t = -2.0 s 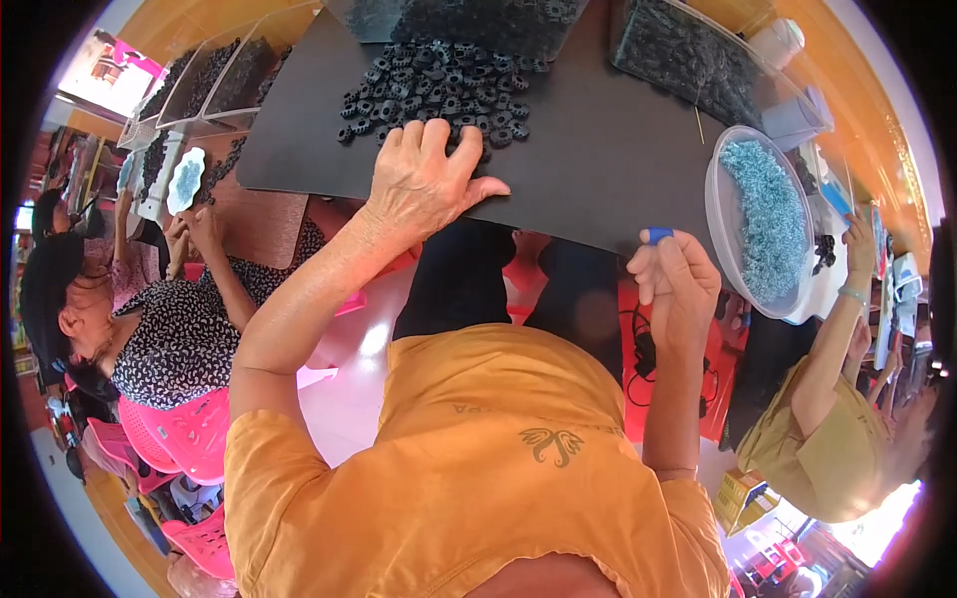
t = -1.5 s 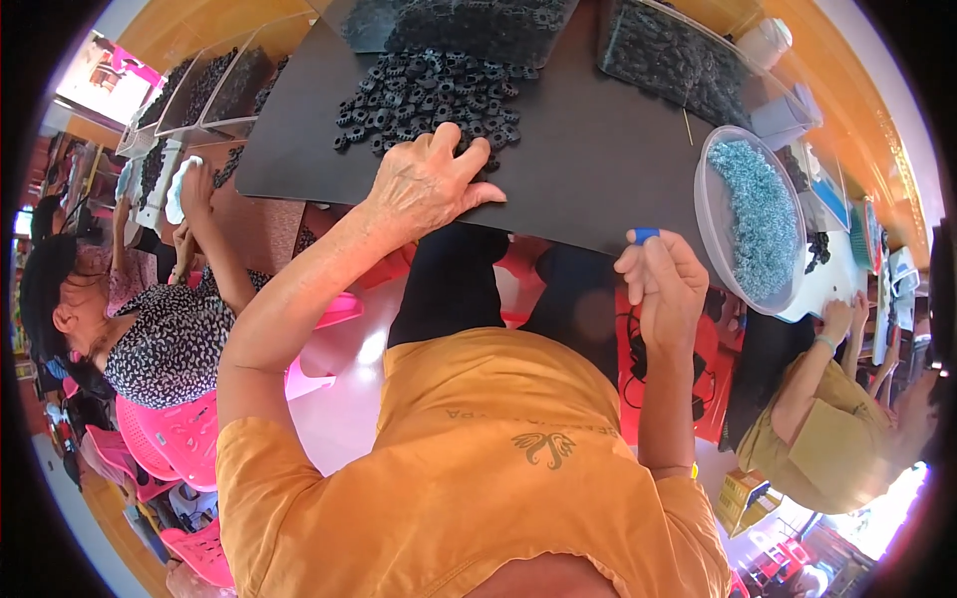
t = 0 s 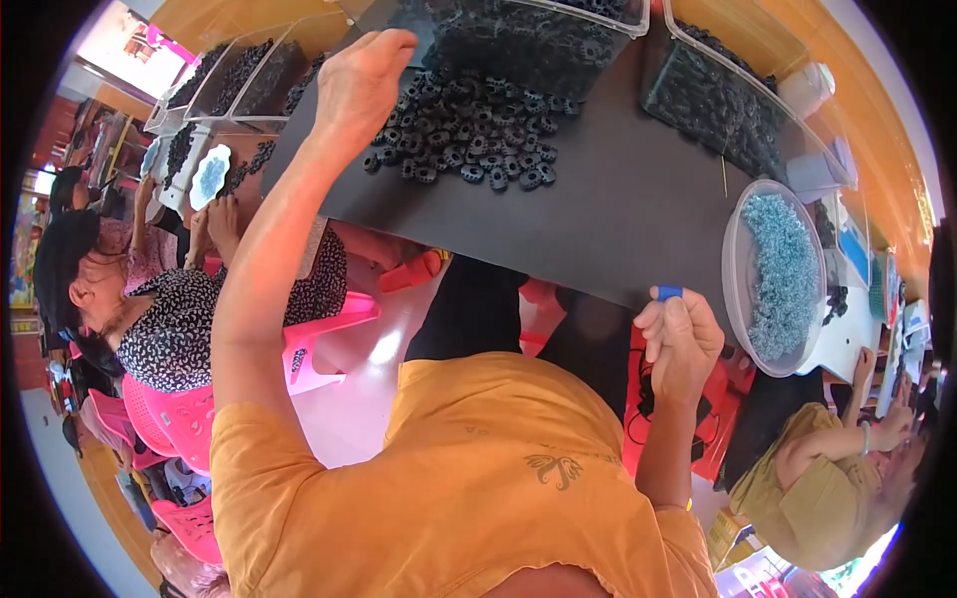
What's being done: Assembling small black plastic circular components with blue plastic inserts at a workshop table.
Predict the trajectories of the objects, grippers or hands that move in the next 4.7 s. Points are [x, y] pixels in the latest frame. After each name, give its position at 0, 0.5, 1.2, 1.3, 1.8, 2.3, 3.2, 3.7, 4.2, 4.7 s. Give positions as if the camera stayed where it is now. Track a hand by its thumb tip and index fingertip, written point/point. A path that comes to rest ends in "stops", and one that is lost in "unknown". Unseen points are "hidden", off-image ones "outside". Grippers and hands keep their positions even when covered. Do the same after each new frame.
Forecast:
handful of black plastic components: hidden hidden hidden hidden hidden hidden [506, 25] [493, 25] [496, 23] [508, 6]
left hand: [406, 53]/[409, 44] [548, 401]/[560, 398] [604, 443]/[620, 448] [621, 454]/[633, 459] [605, 276]/[621, 264] outside outside/[474, 48] [499, 29]/[510, 24] outside/[517, 11] outside
right hand: [674, 302]/[657, 292] [668, 297]/[651, 292] [674, 304]/[656, 304] [672, 297]/[655, 299] [680, 263]/[662, 262] outside/[598, 11] [529, 24]/[544, 31] outside/[518, 16] outside/[519, 9] outside

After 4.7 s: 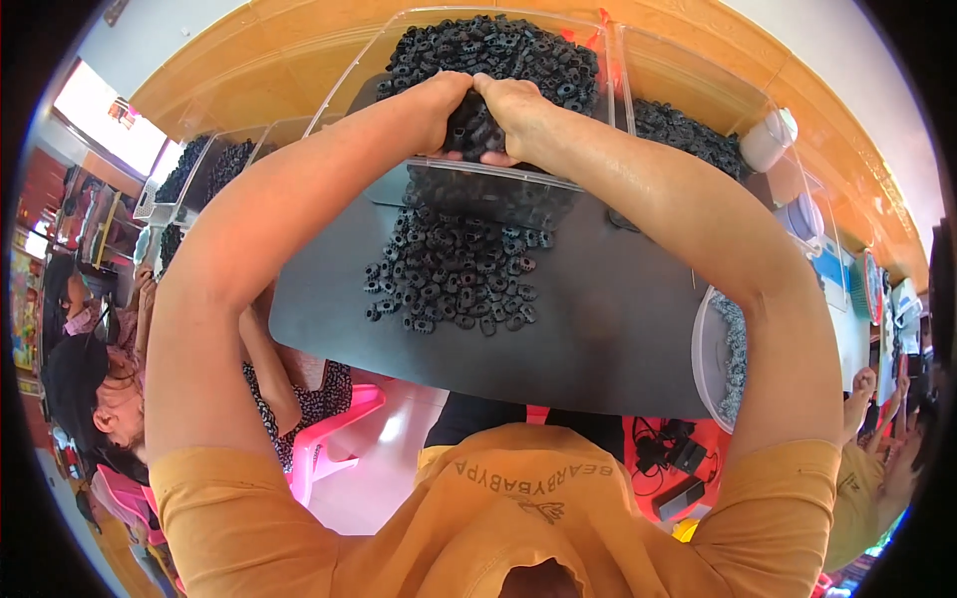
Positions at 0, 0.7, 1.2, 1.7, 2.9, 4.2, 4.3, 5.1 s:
handful of black plastic components: [473, 126] [491, 77] [568, 85] [649, 214] hidden [609, 288] [608, 288] [598, 289]
left hand: [494, 94]/[496, 102] [482, 109]/[483, 48] [596, 38]/[587, 40] [656, 213]/[649, 174] [629, 235]/[619, 235] [597, 230]/[607, 233] [595, 229]/[605, 230] [579, 237]/[592, 221]
right hand: [472, 78]/[474, 100] [496, 28]/[508, 40] [603, 4]/[597, 21] [689, 174]/[670, 177] [643, 243]/[644, 240] [655, 256]/[650, 245] [656, 256]/[650, 244] [640, 272]/[642, 253]

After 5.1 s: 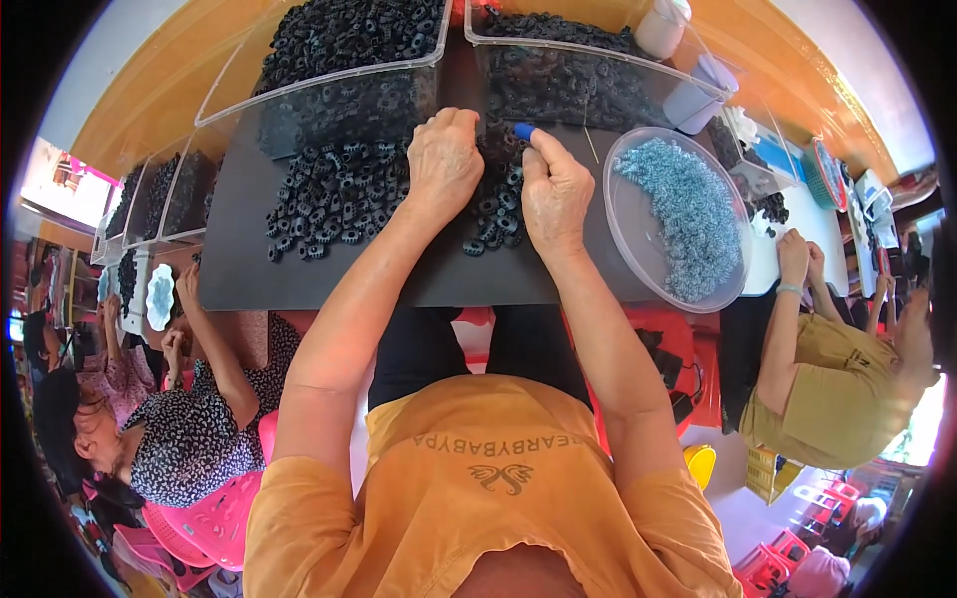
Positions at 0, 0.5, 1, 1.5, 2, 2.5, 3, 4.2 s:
black plastic ring component: hidden hidden [476, 248] [459, 234] [475, 236] [478, 258] [476, 259] [488, 260]
left hand: [460, 134]/[471, 117] [452, 177]/[456, 156] [474, 261]/[472, 234] [458, 234]/[464, 217] [478, 242]/[476, 230] [475, 262]/[474, 249] [474, 263]/[471, 248] [484, 260]/[487, 247]
right hand: [530, 151]/[526, 131] [535, 146]/[532, 130] [554, 203]/[542, 192] [504, 255]/[505, 235] [558, 264]/[553, 253] [647, 178]/[637, 167] [659, 190]/[654, 182] [517, 256]/[517, 244]

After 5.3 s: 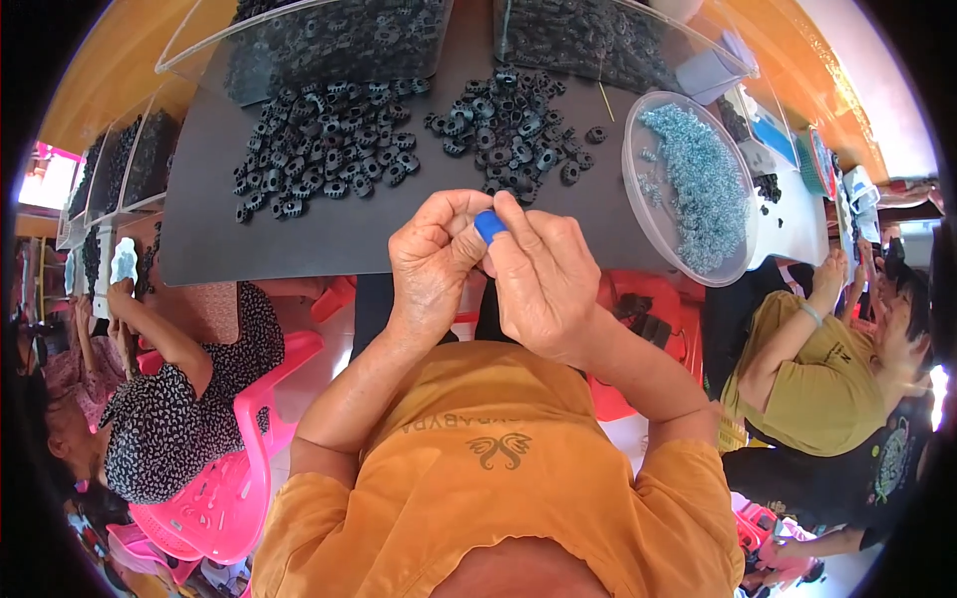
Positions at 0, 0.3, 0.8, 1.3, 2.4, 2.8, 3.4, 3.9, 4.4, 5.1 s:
black plastic ring component: [473, 209] [466, 205] [456, 194] [454, 194] [459, 202] [481, 212] [485, 218] [489, 215] [488, 220] [490, 228]
black plastic oval component: hidden hidden hidden hidden hidden [509, 209] [512, 208] [514, 208] [508, 217] [502, 228]
left hand: [488, 220]/[488, 201] [464, 212]/[469, 199] [456, 198]/[455, 183] [455, 200]/[453, 184] [458, 209]/[457, 190] [482, 220]/[484, 202] [482, 225]/[480, 204] [487, 220]/[489, 205] [487, 225]/[489, 207] [489, 234]/[495, 220]
right hand: [500, 258]/[504, 216] [566, 203]/[566, 189] [528, 205]/[528, 182] [561, 208]/[566, 193] [553, 199]/[566, 198] [527, 218]/[529, 208] [517, 239]/[510, 212] [528, 208]/[527, 188] [521, 214]/[521, 198] [515, 231]/[518, 214]

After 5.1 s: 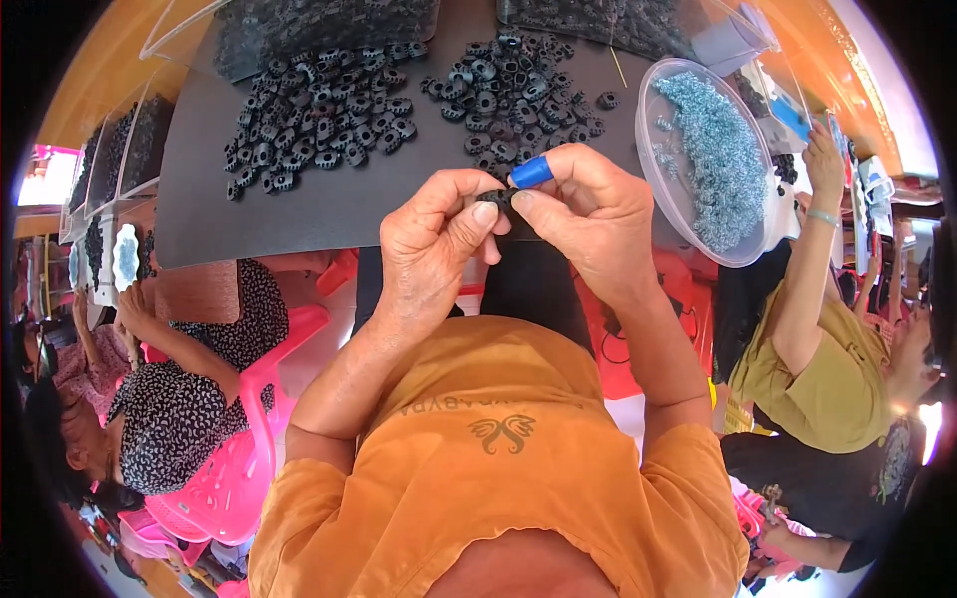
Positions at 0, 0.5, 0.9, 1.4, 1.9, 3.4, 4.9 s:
black plastic ring component: [493, 199] [485, 199] [468, 191] [428, 175] hidden hidden hidden
black plastic oval component: [507, 199] [496, 200] [481, 192] [440, 178] hidden hidden hidden
left hand: [493, 205]/[499, 190] [487, 204]/[493, 190] [474, 197]/[480, 184] [418, 183]/[429, 163] [428, 215]/[427, 204] outside [562, 183]/[560, 176]
right hand: [521, 202]/[525, 183] [517, 196]/[518, 189] [500, 196]/[506, 186] [526, 185]/[533, 166] [534, 188]/[541, 174] [561, 193]/[570, 181] [655, 199]/[665, 194]

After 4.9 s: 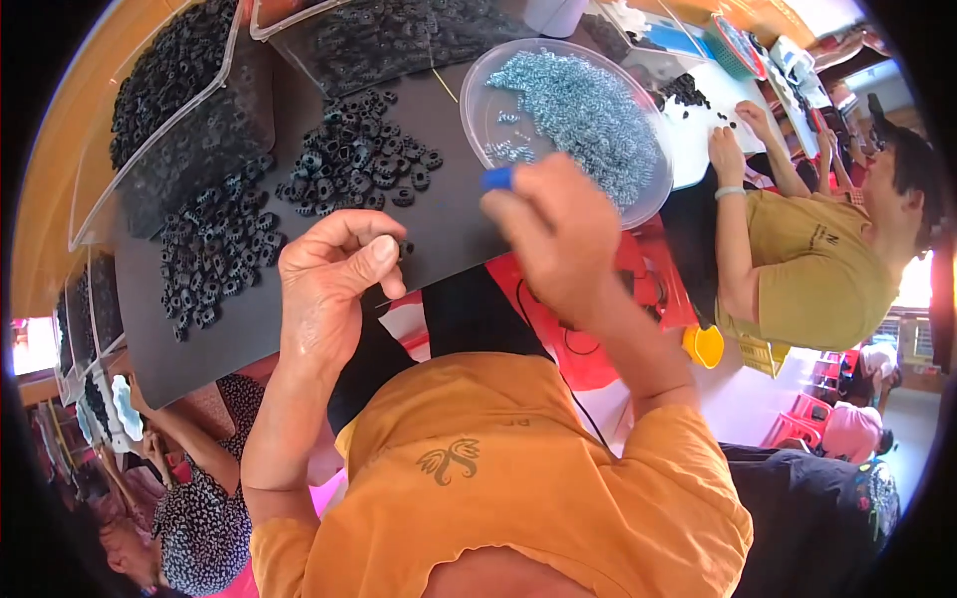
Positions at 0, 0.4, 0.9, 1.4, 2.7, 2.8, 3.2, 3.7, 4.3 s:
black plastic ring component: [405, 250] [413, 269] [410, 274] [411, 256] [390, 289] [384, 293] [373, 285] [346, 254] [344, 278]
small blue plastic insert: hidden hidden hidden [573, 168] [394, 282] hidden hidden hidden hidden
left hand: [391, 241]/[395, 231] [402, 264]/[401, 254] [399, 269]/[399, 259] [395, 248]/[399, 245] [377, 287]/[383, 275] [384, 296]/[389, 284] [369, 287]/[373, 277] [342, 257]/[347, 251] [342, 285]/[341, 270]
right hand: [499, 206]/[506, 198] [541, 162]/[545, 155] [549, 163]/[552, 155] [537, 162]/[539, 147] [397, 282]/[406, 272] [396, 284]/[407, 274] [384, 201]/[376, 185] [374, 191]/[380, 182] [418, 247]/[409, 237]

